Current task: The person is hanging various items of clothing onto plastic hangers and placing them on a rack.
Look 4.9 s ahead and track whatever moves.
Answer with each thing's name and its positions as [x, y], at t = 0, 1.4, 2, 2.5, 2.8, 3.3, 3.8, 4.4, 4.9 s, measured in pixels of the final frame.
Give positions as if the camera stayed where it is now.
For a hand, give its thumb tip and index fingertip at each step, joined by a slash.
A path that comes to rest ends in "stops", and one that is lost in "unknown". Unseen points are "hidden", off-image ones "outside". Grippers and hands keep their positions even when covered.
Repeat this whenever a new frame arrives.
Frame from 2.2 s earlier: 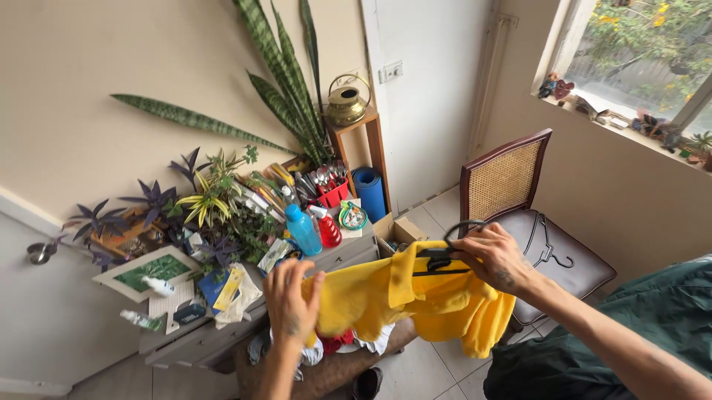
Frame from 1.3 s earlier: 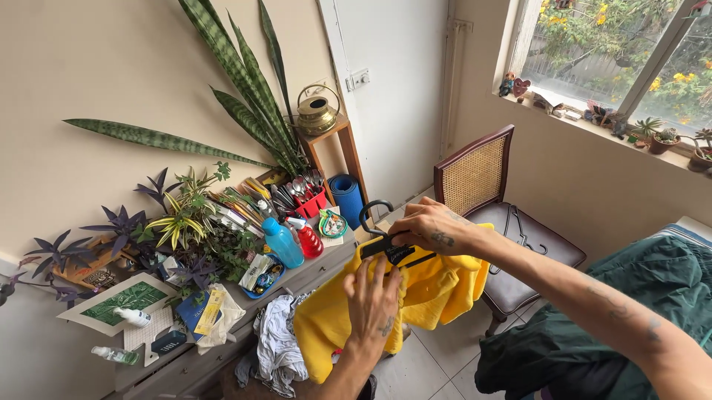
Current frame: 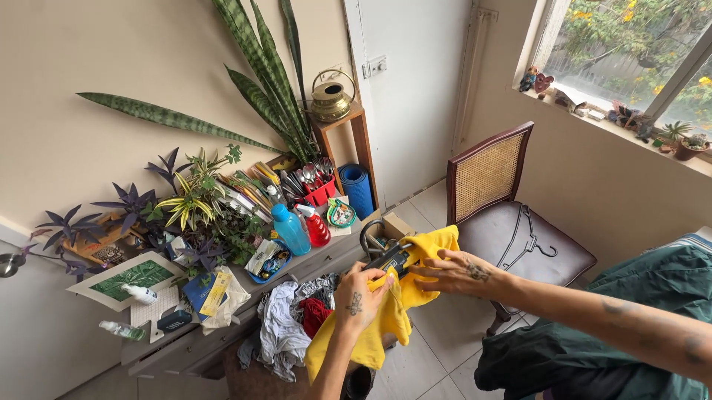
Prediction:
yellow polo shirt: [389, 306] [409, 312] [406, 323] [398, 312] [396, 316] [397, 324] [406, 274] [364, 314] [359, 307]
black plastic hanger: [388, 260] [406, 267] [396, 265] [397, 261] [396, 264] [390, 269] [383, 247] [385, 258] [405, 246]
left hand: [393, 278]/[383, 275] [407, 295]/[402, 280] [403, 295]/[398, 283] [401, 291]/[396, 278] [396, 295]/[397, 286] [380, 278]/[372, 261] [360, 256]/[357, 251] [363, 259]/[361, 252] [285, 286]/[288, 276]
right hand: [437, 282]/[417, 283] [416, 288]/[413, 279] [409, 295]/[409, 291] [411, 290]/[410, 275] [404, 299]/[403, 288] [464, 255]/[459, 242] [466, 271]/[475, 247] [408, 262]/[402, 225] [404, 255]/[411, 249]

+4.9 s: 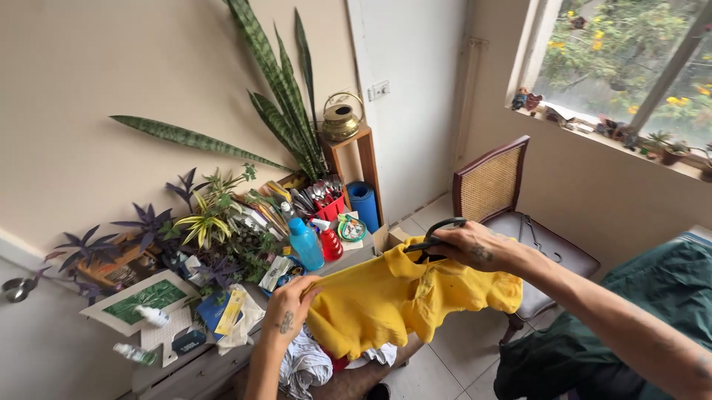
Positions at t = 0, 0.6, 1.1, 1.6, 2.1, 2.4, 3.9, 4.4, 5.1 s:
yellow polo shirt: [400, 300] [616, 371] outside outside outside outside hidden hidden hidden
black plastic hanger: [434, 244] outside outside outside hidden hidden hidden hidden hidden
brown top: [371, 293] [371, 293] [371, 293] [371, 293] [371, 293] [371, 293] [342, 261] [341, 239] [335, 233]
left hand: [319, 290]/[320, 280] [482, 306]/[498, 345] outside outside outside outside [369, 320]/[357, 338] [300, 330]/[314, 324] [384, 307]/[362, 304]
right hand: [434, 253]/[440, 248] outside outside outside outside [540, 337]/[540, 329] [363, 268]/[354, 266] [357, 225]/[347, 220] [333, 166]/[325, 154]

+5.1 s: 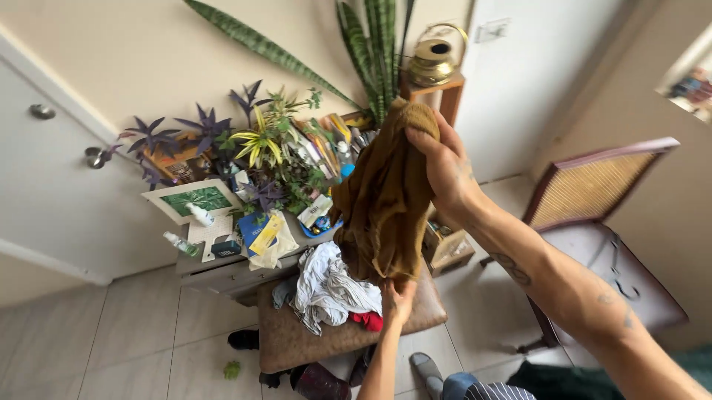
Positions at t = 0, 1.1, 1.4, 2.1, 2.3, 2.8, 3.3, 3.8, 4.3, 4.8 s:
brown top: [387, 200] [498, 353] [482, 355] [454, 360] [448, 348] [520, 354] [468, 346] [525, 346] [505, 326] [466, 349]
left hand: [415, 286]/[392, 274] [485, 340]/[457, 306] [437, 314]/[447, 302] [475, 349]/[452, 313] [409, 352]/[369, 323] [474, 306]/[478, 296] [432, 331]/[422, 284] [478, 326]/[486, 319] [455, 278]/[477, 294] [457, 269]/[479, 277]
right hand: [412, 132]/[406, 112] [521, 302]/[504, 291] [543, 278]/[532, 276] [456, 331]/[452, 324] [480, 308]/[461, 318] [540, 313]/[518, 287] [509, 315]/[475, 303] [511, 306]/[484, 306] [566, 280]/[556, 279] [468, 311]/[457, 294]

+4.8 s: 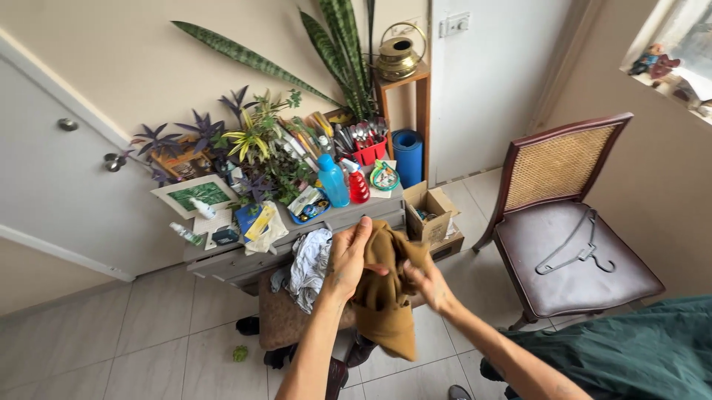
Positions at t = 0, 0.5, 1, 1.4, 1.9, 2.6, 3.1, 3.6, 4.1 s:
brown top: [387, 289] [370, 274] [396, 275] [398, 271] [407, 301] [399, 241] [394, 227] [403, 232] [369, 262]
left hand: [363, 216]/[385, 223] [293, 245]/[292, 269] [367, 212]/[368, 193] [345, 230]/[347, 209] [333, 209]/[331, 228] [330, 243]/[326, 230] [312, 183]/[327, 182] [331, 234]/[338, 233] [258, 175]/[266, 188]
right hand: [404, 265]/[399, 254] [411, 189]/[402, 200] [377, 232]/[371, 216] [427, 265]/[445, 251] [424, 270]/[439, 260] [422, 130]/[416, 124] [475, 97]/[464, 98] [438, 120]/[440, 120] [485, 165]/[481, 153]

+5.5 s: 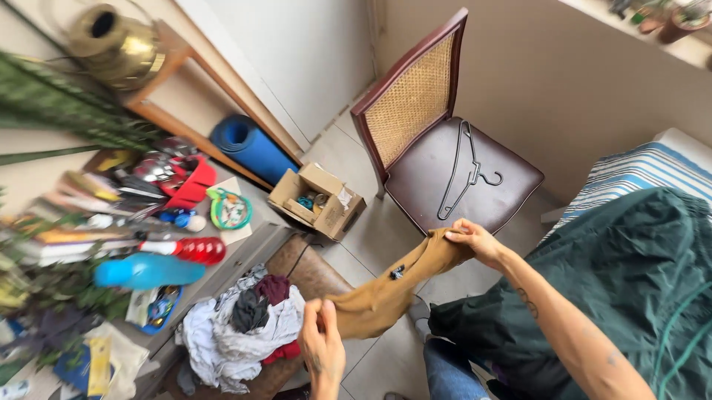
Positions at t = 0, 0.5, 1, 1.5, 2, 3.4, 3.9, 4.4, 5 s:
brown top: [392, 289] [378, 266] [368, 250] [295, 339] outside [253, 366] [249, 387] [261, 397] outside
black plastic hanger: [468, 172] [469, 174] [447, 182] [358, 233] [220, 312] [290, 224] [310, 240] [284, 264] [257, 307]
right hand: [447, 232]/[459, 233] [447, 208]/[467, 209] [419, 212]/[415, 219] [333, 238]/[320, 257] [234, 371]/[238, 371] [210, 299]/[215, 304] [193, 325]/[205, 328] [225, 368]/[273, 354] [267, 264]/[259, 244]

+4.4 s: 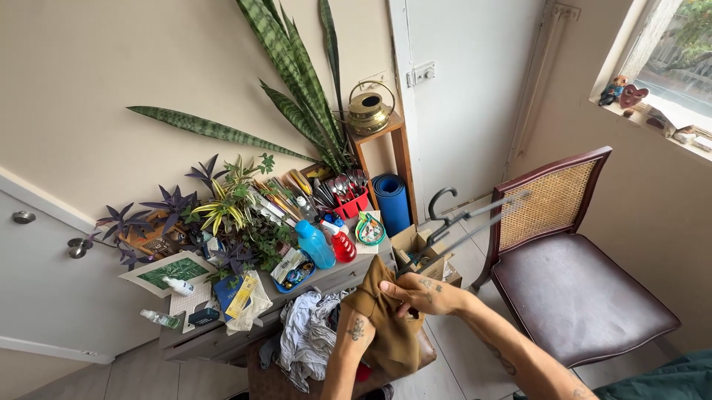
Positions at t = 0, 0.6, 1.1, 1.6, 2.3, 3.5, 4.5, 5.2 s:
brown top: [389, 320] [377, 336] [369, 325] [350, 334] [380, 325] [382, 328] [379, 288] [372, 306]
black plastic hanger: [456, 224] [414, 256] [407, 260] [373, 264] [378, 272] [388, 237] [360, 243] [381, 224]
left hand: [378, 296]/[382, 277] [363, 322]/[361, 312] [352, 313]/[353, 315] [331, 320]/[325, 304] [329, 326]/[329, 308] [276, 341]/[266, 334] [353, 241]/[351, 237] [367, 229]/[361, 224]
right hand: [385, 281]/[399, 305] [434, 232]/[426, 224] [411, 275]/[432, 272] [391, 318]/[403, 310] [426, 228]/[428, 233] [412, 229]/[417, 232] [470, 190]/[466, 208] [402, 232]/[403, 222]

